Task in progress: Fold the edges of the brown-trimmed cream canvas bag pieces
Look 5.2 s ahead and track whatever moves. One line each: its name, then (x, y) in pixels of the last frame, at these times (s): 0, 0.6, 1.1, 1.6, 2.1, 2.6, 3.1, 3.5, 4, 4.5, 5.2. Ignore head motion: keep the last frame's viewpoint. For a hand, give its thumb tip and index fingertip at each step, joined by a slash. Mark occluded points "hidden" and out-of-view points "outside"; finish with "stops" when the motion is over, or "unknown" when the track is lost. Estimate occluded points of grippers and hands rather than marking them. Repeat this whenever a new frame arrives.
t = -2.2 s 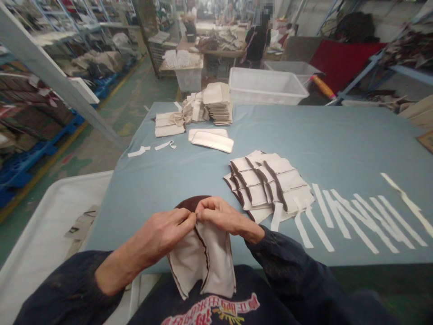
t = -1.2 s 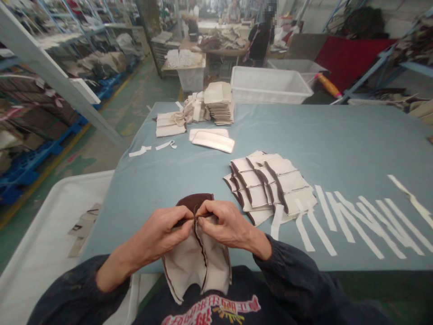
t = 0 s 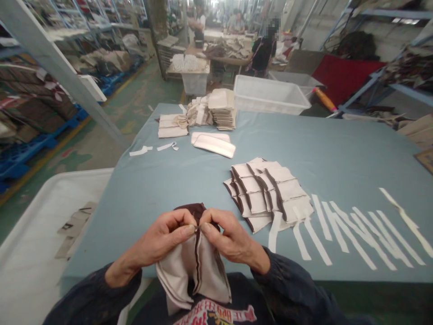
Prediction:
brown-trimmed cream canvas bag piece: (193, 258) (196, 261) (204, 272) (196, 276) (199, 279) (183, 262) (182, 271) (180, 280) (174, 284) (168, 286) (198, 284)
left hand: (195, 227)/(188, 236) (201, 238)/(191, 249) (203, 247)/(184, 262) (196, 246)/(187, 260) (194, 244)/(178, 252) (183, 224)/(182, 235) (189, 235)/(184, 240) (196, 242)/(188, 248) (186, 247)/(181, 250) (181, 240)/(176, 247) (187, 241)/(190, 249)
right hand: (202, 226)/(205, 236) (204, 234)/(206, 242) (202, 231)/(213, 247) (201, 229)/(208, 246) (185, 257)/(210, 255) (205, 211)/(214, 220) (203, 215)/(210, 224) (192, 236)/(200, 234) (187, 239)/(193, 243) (182, 237)/(188, 240) (200, 239)/(201, 242)

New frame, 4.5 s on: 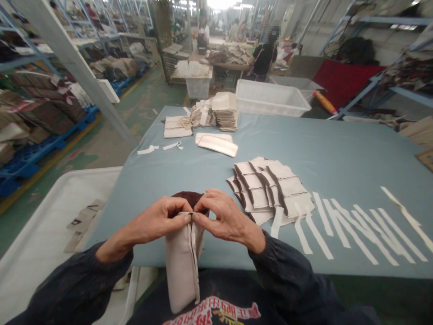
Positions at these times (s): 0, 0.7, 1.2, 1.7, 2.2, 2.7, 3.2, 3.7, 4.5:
brown-trimmed cream canvas bag piece: (183, 253) (209, 251) (208, 264) (212, 262) (205, 258) (199, 249) (198, 256) (202, 246) (209, 255)
left hand: (193, 217)/(188, 224) (198, 216)/(201, 223) (203, 225)/(214, 225) (202, 230)/(211, 233) (196, 225)/(204, 226) (188, 196)/(189, 216) (202, 212)/(189, 228) (189, 203)/(188, 218) (206, 212)/(192, 227)
right hand: (193, 214)/(199, 218) (210, 216)/(210, 219) (214, 220)/(215, 224) (215, 228)/(214, 233) (201, 216)/(210, 226) (206, 211)/(213, 217) (207, 212)/(215, 221) (205, 208)/(214, 217) (216, 219)/(219, 225)

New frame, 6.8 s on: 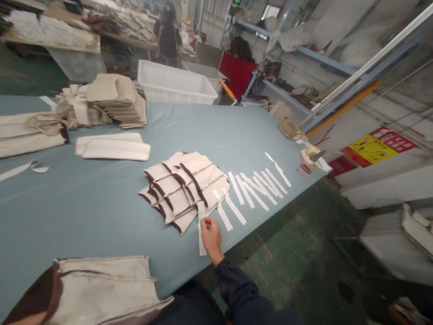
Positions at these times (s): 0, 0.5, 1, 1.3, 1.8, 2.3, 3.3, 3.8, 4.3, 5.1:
white fabric strip: (202, 226) (200, 222) (155, 227) outside hidden hidden outside outside outside outside
right hand: (201, 221)/(200, 222) (201, 209)/(203, 211) (165, 224)/(168, 228) (71, 276)/(96, 279) outside/(55, 324) outside (30, 310)/(71, 300) outside outside outside

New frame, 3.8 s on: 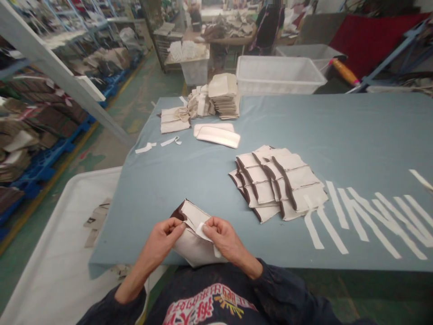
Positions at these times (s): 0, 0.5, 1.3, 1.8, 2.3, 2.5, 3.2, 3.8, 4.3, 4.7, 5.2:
white fabric strip: (203, 232) (200, 234) (196, 231) (196, 229) (197, 227) (197, 227) (198, 229) (200, 232) (200, 233) (200, 236) (208, 249)
left hand: (188, 224)/(185, 234) (193, 224)/(193, 237) (190, 224)/(190, 237) (191, 222)/(189, 235) (191, 223)/(190, 233) (192, 228)/(194, 229) (191, 230)/(194, 232) (192, 231)/(195, 234) (193, 233)/(196, 236) (193, 236)/(196, 239) (194, 238)/(197, 242)
right hand: (201, 225)/(205, 232) (199, 226)/(201, 234) (196, 225)/(198, 232) (197, 223)/(197, 229) (197, 221)/(198, 227) (198, 222)/(198, 227) (195, 225)/(197, 231) (201, 228)/(200, 232) (201, 228)/(201, 233) (199, 229)/(200, 234) (196, 234)/(203, 236)

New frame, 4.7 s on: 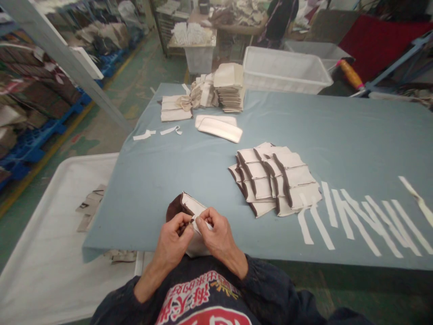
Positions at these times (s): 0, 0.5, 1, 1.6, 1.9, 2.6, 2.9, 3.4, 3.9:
brown-trimmed cream canvas bag piece: (191, 227) (191, 228) (194, 230) (195, 237) (198, 228) (207, 231) (198, 231) (190, 231) (184, 245)
white fabric strip: (199, 226) (207, 238) (208, 234) (211, 241) (208, 249) (202, 249) (202, 252) (195, 251) (187, 275)
left hand: (193, 225)/(195, 228) (194, 227)/(196, 232) (196, 221)/(204, 220) (193, 211)/(204, 216) (192, 216)/(199, 220) (196, 213)/(206, 216) (192, 212)/(198, 214) (187, 217)/(179, 224) (188, 240)/(168, 247)
right hand: (198, 219)/(200, 224) (196, 223)/(202, 226) (199, 213)/(204, 221) (211, 191)/(207, 190) (202, 217)/(206, 214) (210, 211)/(211, 218) (209, 213)/(202, 219) (201, 210)/(197, 211) (193, 234)/(194, 240)

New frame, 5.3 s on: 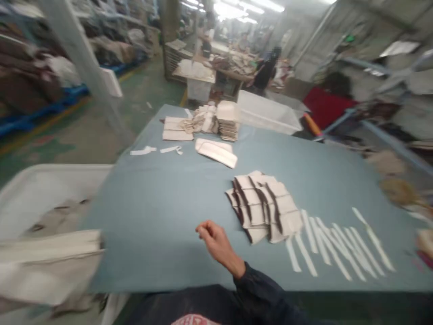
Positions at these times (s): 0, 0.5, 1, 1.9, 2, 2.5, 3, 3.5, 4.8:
brown-trimmed cream canvas bag piece: (258, 234) (258, 234) (257, 227) (246, 234) (245, 235) (240, 237) (206, 229) (206, 231) (254, 305)
right hand: (201, 231)/(198, 235) (253, 245)/(252, 250) (258, 225)/(256, 226) (244, 233)/(245, 237) (244, 235)/(245, 239) (262, 228)/(260, 237) (249, 236)/(248, 243) (232, 252)/(226, 250) (257, 302)/(256, 305)

